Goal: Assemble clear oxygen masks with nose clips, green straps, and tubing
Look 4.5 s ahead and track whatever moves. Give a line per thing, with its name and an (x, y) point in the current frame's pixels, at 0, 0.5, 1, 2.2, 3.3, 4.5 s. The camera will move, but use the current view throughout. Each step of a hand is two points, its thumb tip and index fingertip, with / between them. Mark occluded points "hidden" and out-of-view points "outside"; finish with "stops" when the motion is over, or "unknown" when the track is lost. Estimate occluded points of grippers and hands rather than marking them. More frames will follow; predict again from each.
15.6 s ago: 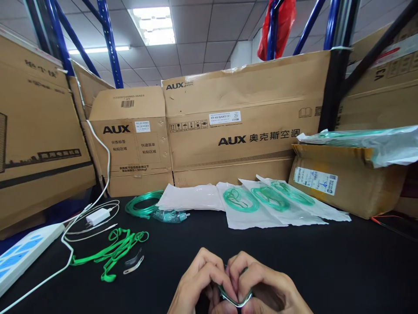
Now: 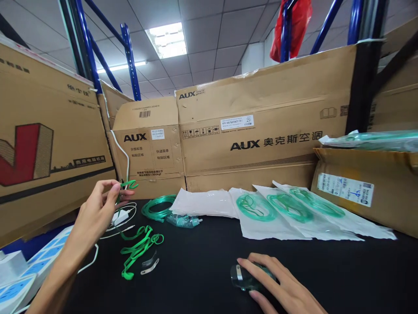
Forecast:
clear oxygen mask with metal nose clip: (248, 277) (248, 277) (264, 262) (264, 260) (264, 260) (252, 282)
green elastic strap: (127, 188) (179, 185) (210, 252) (205, 249) (207, 252) (207, 255)
left hand: (123, 183)/(122, 187) (177, 179)/(176, 181) (219, 272)/(231, 273) (237, 299)/(243, 305) (238, 295)/(246, 305) (235, 289)/(243, 299)

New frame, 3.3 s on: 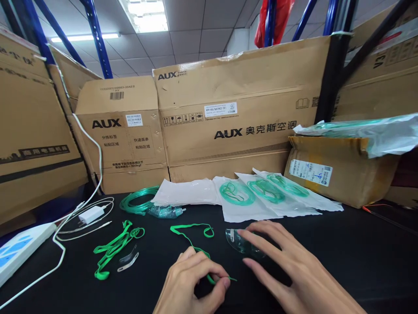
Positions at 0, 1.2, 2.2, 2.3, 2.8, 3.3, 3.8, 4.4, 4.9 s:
clear oxygen mask with metal nose clip: (244, 242) (231, 262) (232, 282) (233, 281) (232, 286) (232, 286) (232, 285) (230, 285) (231, 274)
green elastic strap: (189, 239) (189, 242) (191, 242) (190, 243) (189, 245) (190, 247) (192, 249) (186, 246) (189, 257)
left hand: (219, 275)/(226, 282) (216, 270)/(223, 277) (214, 270)/(221, 270) (216, 270)/(223, 268) (215, 278)/(227, 270) (208, 281)/(221, 272) (207, 282)/(219, 273) (208, 280)/(220, 273) (198, 236)/(205, 239)
right hand: (249, 256)/(235, 235) (233, 258)/(224, 245) (234, 266)/(229, 276) (233, 268)/(229, 279) (231, 274)/(224, 281) (238, 269)/(234, 280) (251, 254)/(247, 264) (236, 278)/(230, 244) unknown

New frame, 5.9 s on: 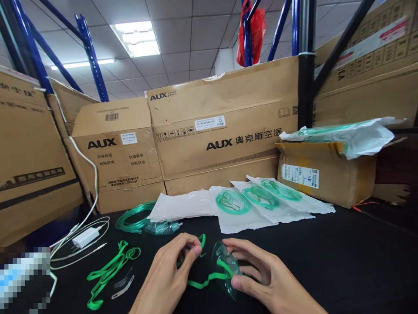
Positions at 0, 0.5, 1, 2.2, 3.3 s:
clear oxygen mask with metal nose clip: (226, 269) (226, 272) (230, 280) (231, 279) (227, 274)
green elastic strap: (199, 277) (202, 273) (209, 277) (208, 276) (201, 263)
left hand: (199, 243)/(201, 253) (195, 244)/(196, 251) (211, 260)/(204, 258) (209, 271)/(211, 277) (212, 283)/(228, 284)
right hand: (228, 279)/(220, 244) (226, 285)/(234, 258) (226, 306)/(221, 263) outside/(219, 266) (237, 276)/(227, 284)

